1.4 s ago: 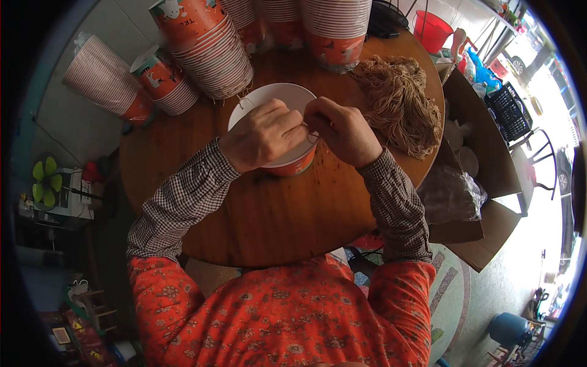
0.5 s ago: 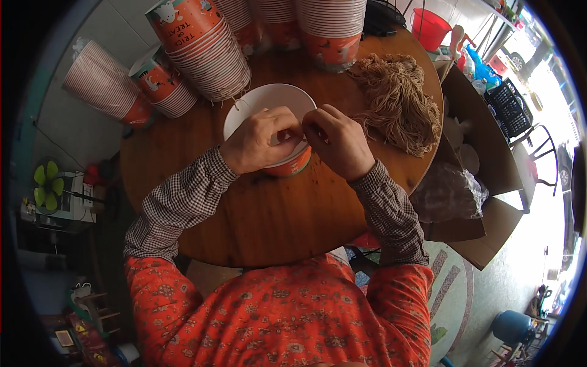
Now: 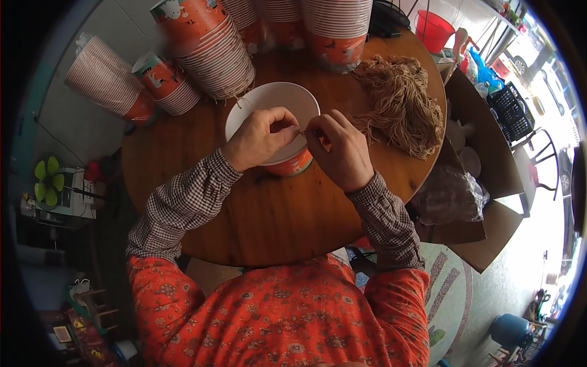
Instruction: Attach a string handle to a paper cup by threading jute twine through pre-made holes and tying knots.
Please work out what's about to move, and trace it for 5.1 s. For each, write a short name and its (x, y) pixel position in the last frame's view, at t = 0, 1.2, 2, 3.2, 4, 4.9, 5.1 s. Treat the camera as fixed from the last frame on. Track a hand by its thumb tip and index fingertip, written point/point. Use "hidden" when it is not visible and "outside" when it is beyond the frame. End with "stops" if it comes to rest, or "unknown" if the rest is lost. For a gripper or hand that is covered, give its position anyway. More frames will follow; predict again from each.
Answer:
left hand: (297, 130)/(296, 129) (296, 122)/(298, 125) (307, 131)/(303, 135) (307, 140)/(308, 136) (302, 131)/(304, 135) (304, 139)/(305, 131) (302, 137)/(300, 129)

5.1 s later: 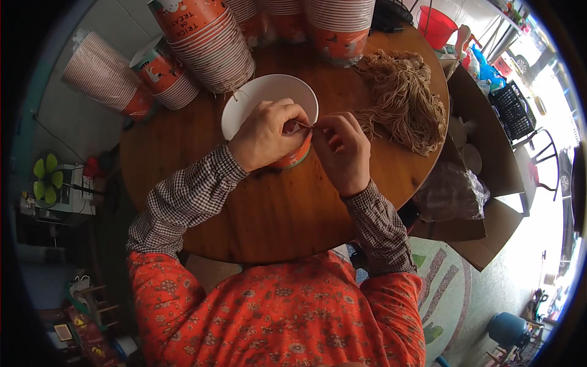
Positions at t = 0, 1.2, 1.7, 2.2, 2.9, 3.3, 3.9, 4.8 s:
left hand: (304, 132)/(302, 123) (301, 129)/(303, 125) (303, 121)/(305, 125) (306, 129)/(307, 127) (302, 130)/(300, 124) (305, 126)/(304, 123) (307, 126)/(305, 123) (303, 120)/(310, 124)

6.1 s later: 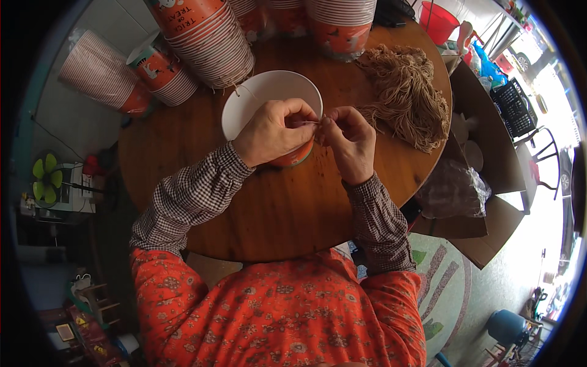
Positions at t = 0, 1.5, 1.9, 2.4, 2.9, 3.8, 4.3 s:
left hand: (314, 129)/(314, 122) (315, 126)/(314, 120) (314, 127)/(309, 124) (313, 125)/(312, 121) (311, 121)/(311, 120) (304, 111)/(300, 103) (304, 123)/(304, 118)
right hand: (322, 120)/(324, 120) (329, 118)/(326, 119) (332, 115)/(326, 118) (336, 116)/(328, 118) (335, 119)/(325, 124) (312, 129)/(315, 127) (312, 129)/(314, 123)

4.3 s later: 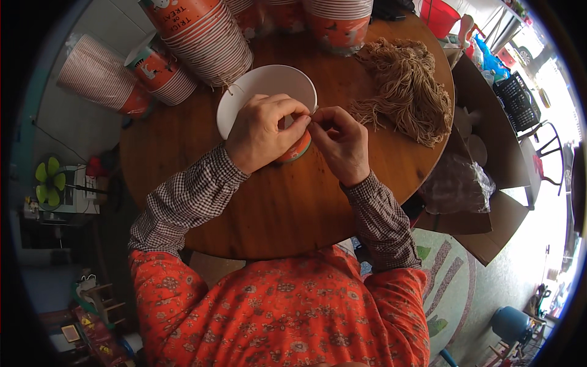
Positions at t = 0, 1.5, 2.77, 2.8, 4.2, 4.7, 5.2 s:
piece of jute twine: (310, 116) (300, 119) (305, 122) (305, 122) (311, 105) (308, 126) (313, 92)
left hand: (302, 118)/(302, 114) (297, 114)/(293, 110) (294, 115)/(293, 117) (294, 115)/(293, 117) (303, 125)/(308, 110) (301, 128)/(303, 124) (310, 103)/(314, 84)
right hand: (310, 125)/(313, 118) (304, 127)/(308, 119) (316, 109)/(315, 104) (322, 105)/(317, 102) (313, 108)/(316, 106) (347, 81)/(342, 69) (329, 93)/(325, 86)

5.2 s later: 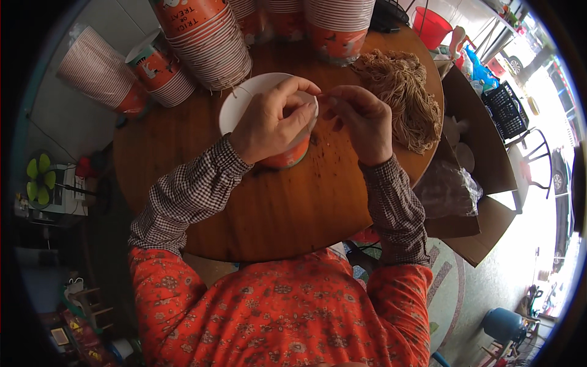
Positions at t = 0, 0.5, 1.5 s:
piece of jute twine: (316, 99) (310, 120) (308, 115)
left hand: (314, 109)/(318, 92) (308, 108)/(315, 98) (299, 112)/(302, 122)
right hand: (331, 101)/(327, 94) (319, 124)/(318, 114) (319, 120)/(322, 113)

